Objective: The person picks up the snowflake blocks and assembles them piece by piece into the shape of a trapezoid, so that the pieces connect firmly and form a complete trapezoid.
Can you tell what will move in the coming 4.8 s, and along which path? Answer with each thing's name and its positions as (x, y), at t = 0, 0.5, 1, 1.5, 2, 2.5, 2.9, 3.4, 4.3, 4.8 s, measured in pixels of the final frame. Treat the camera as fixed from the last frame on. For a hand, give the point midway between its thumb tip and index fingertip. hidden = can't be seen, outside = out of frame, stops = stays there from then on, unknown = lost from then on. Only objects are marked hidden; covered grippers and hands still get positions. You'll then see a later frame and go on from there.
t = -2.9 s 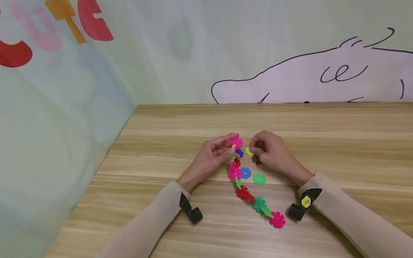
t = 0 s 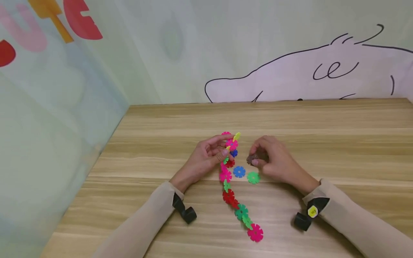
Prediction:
multicolored chain of snowflake blocks: (226, 186) (227, 187) (227, 187) (227, 188) (227, 191) (222, 195) (224, 196) (228, 190) (228, 193) (225, 192)
yellow snowflake block: (237, 136) (238, 137) (239, 138) (239, 140) (239, 143) (234, 153) (228, 151) (224, 147) hidden hidden
brown snowflake block: (252, 159) (253, 134) (250, 133) (248, 135) (245, 138) (238, 148) (232, 146) stops
green snowflake block: (254, 178) (254, 178) (254, 178) (254, 178) (254, 178) (254, 178) (254, 178) (255, 170) (238, 157) (239, 147)
right hand: (244, 158) (242, 132) (241, 130) (238, 131) (236, 135) (230, 144) (240, 160) (245, 168) (230, 156) (230, 146)

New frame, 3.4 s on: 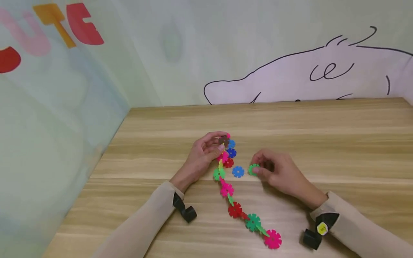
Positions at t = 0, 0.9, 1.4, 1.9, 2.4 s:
green snowflake block: (254, 170) (236, 157) (238, 148) (233, 146) (229, 142)
right hand: (243, 168) (228, 156) (229, 146) (226, 149) (223, 147)

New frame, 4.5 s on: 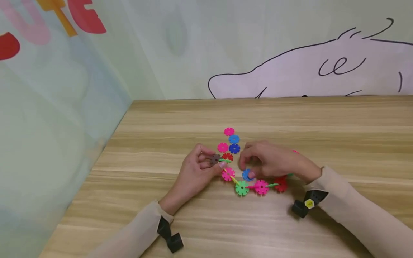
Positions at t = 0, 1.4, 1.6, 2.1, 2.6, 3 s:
light blue snowflake block: (248, 175) (237, 161) (235, 161) (233, 159) stops
right hand: (237, 172) (228, 162) (226, 162) (224, 158) (222, 161) (230, 134)

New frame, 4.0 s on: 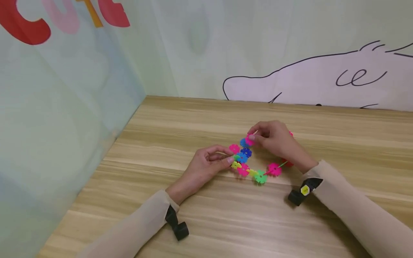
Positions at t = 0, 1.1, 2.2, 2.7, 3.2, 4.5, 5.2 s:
multicolored chain of snowflake blocks: (265, 174) (260, 184) (260, 189) stops
yellow snowflake block: (236, 165) (233, 167) (233, 174) stops
green snowflake block: (236, 158) (234, 159) (235, 164) stops
light blue snowflake block: (241, 158) (240, 159) (240, 163) stops
pink snowflake block: (250, 140) (252, 156) (250, 159) (248, 161) (250, 164) stops
light blue snowflake block: (245, 143) (245, 143) (245, 143) (245, 143) (245, 143) (252, 141) (263, 158)
right hand: (241, 137) (245, 157) (246, 162) (244, 163) (244, 142) (242, 141) (252, 157)

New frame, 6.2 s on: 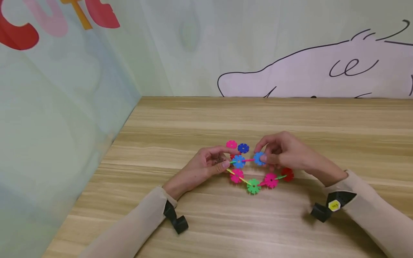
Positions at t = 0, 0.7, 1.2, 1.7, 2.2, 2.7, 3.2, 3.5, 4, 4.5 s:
pink snowflake block: (248, 160) (248, 161) (248, 161) (248, 162) (246, 169) (247, 158) (252, 158) (250, 159) stops
light blue snowflake block: (259, 158) (258, 159) (257, 158) (257, 158) (254, 166) (255, 156) (260, 156) (258, 157) (256, 156) (254, 156)
left hand: (227, 158) (227, 159) (227, 162) (228, 163) (228, 163) (229, 158) (224, 161) (221, 161) stops
right hand: (250, 157) (247, 157) (247, 157) (252, 159) (247, 165) (247, 154) (252, 153) (249, 154) (254, 160) (241, 178)

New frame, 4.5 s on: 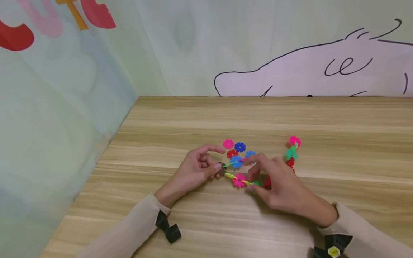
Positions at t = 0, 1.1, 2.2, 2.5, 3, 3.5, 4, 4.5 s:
multicolored chain of snowflake blocks: (254, 183) (250, 175) (240, 186) (239, 186) (238, 186) (237, 186) (236, 191) (235, 193)
green snowflake block: (228, 165) (229, 162) (207, 168) (207, 168) (206, 168) (206, 168) hidden hidden
light blue snowflake block: (236, 162) (237, 159) (217, 165) (216, 164) (214, 164) (214, 164) (212, 166) (213, 167)
pink snowflake block: (244, 160) (246, 155) (227, 168) (226, 166) hidden hidden hidden hidden
light blue snowflake block: (250, 155) (253, 152) (235, 167) (234, 166) stops
dark blue snowflake block: (240, 147) (240, 147) (240, 147) (244, 150) (243, 161) stops
left hand: (216, 159) (216, 157) (218, 161) (221, 166) stops
right hand: (237, 176) (240, 172) (232, 146) (236, 149) (237, 161) stops

